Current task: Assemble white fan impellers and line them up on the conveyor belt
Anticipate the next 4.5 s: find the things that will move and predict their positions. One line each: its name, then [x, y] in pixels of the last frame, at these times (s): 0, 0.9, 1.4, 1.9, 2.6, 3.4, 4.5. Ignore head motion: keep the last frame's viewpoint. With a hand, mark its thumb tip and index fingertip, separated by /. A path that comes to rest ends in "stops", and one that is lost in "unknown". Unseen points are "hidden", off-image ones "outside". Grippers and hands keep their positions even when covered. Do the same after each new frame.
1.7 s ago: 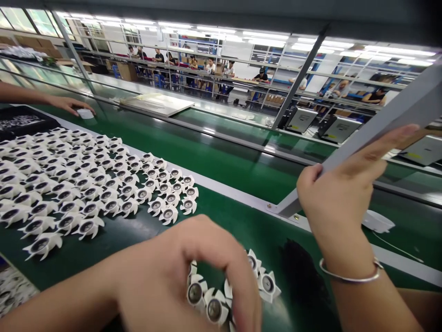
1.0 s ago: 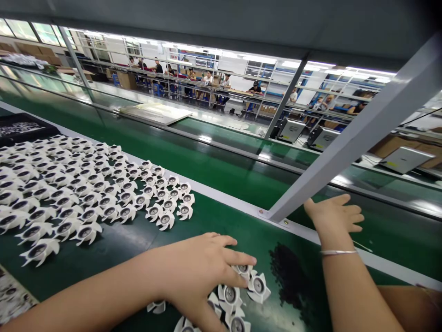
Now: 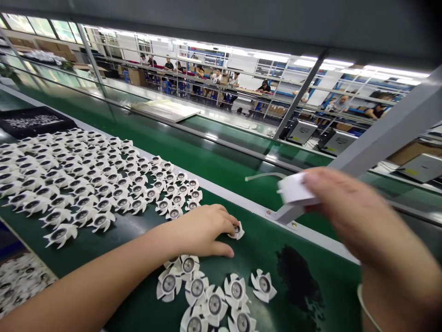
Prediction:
white round fan housing with wire: [297, 189] [234, 227] [233, 226] [258, 197] [162, 131] stops
left hand: [235, 258]/[237, 240] [229, 218]/[232, 217] [239, 215]/[232, 214] [236, 205]/[231, 193] [228, 232]/[234, 225] [228, 244]/[234, 229] [228, 241]/[235, 228]
right hand: [286, 191]/[280, 200] [236, 236]/[233, 231] [235, 237]/[235, 225] [260, 205]/[253, 196] [248, 215]/[246, 220] [246, 214]/[247, 221] [247, 217]/[248, 214]

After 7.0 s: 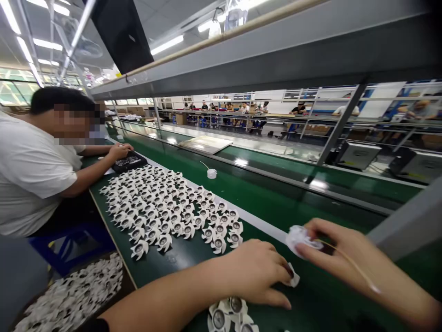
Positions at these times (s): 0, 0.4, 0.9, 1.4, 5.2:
white round fan housing with wire: hidden [304, 266] [295, 272] [304, 248] [212, 178]
white fan impeller: hidden outside outside outside [300, 306]
left hand: [295, 310]/[292, 284] [282, 258]/[277, 259] [286, 266]/[287, 270] [284, 259]/[285, 235] [302, 306]/[305, 309]

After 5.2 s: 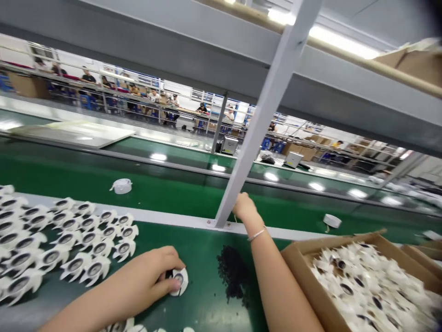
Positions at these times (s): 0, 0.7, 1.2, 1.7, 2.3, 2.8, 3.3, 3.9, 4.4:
white round fan housing with wire: [290, 213] [290, 213] [242, 252] [267, 220] [174, 252] [171, 264] [187, 215] stops
white round fan housing with wire: [332, 221] [332, 221] [332, 221] [332, 221] [332, 221] [332, 221] [332, 221] [267, 212] [261, 209]
white fan impeller: [178, 280] [170, 263] [168, 267] [167, 266] [167, 264] hidden hidden hidden hidden
white fan impeller: [118, 330] [118, 330] [118, 330] [118, 330] [118, 330] [118, 330] [118, 330] [126, 316] [154, 284]
left hand: [181, 278]/[187, 276] [175, 262]/[177, 256] [173, 263]/[176, 259] [173, 265]/[176, 259] [162, 238]/[166, 240] [167, 253]/[172, 256] [136, 312]/[133, 294] [121, 321]/[134, 287] [154, 285]/[158, 269]
right hand: [234, 201]/[239, 196] [228, 215]/[233, 214] [240, 254]/[240, 245] [256, 222]/[264, 221] [178, 266]/[182, 253] [180, 276]/[177, 269] [201, 231]/[198, 220] [248, 221]/[248, 220] [249, 217]/[252, 215]

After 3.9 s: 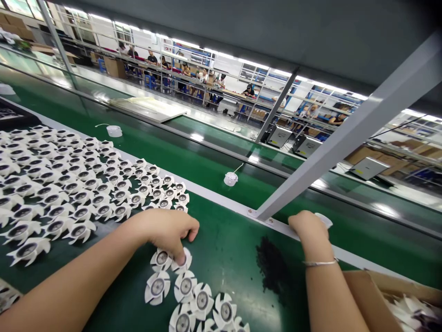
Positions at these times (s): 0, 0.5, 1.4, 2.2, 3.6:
white round fan housing with wire: [322, 220] [312, 214] [333, 183] [206, 236] [224, 175]
white fan impeller: [181, 260] [201, 245] [208, 236] hidden hidden
left hand: [181, 263]/[188, 242] [204, 247]/[205, 235] [212, 224]/[208, 219] [209, 231]/[207, 229] outside/[195, 262]
right hand: [294, 223]/[292, 221] [293, 218]/[297, 218] [293, 191]/[298, 176] [217, 249]/[216, 245] outside/[214, 287]

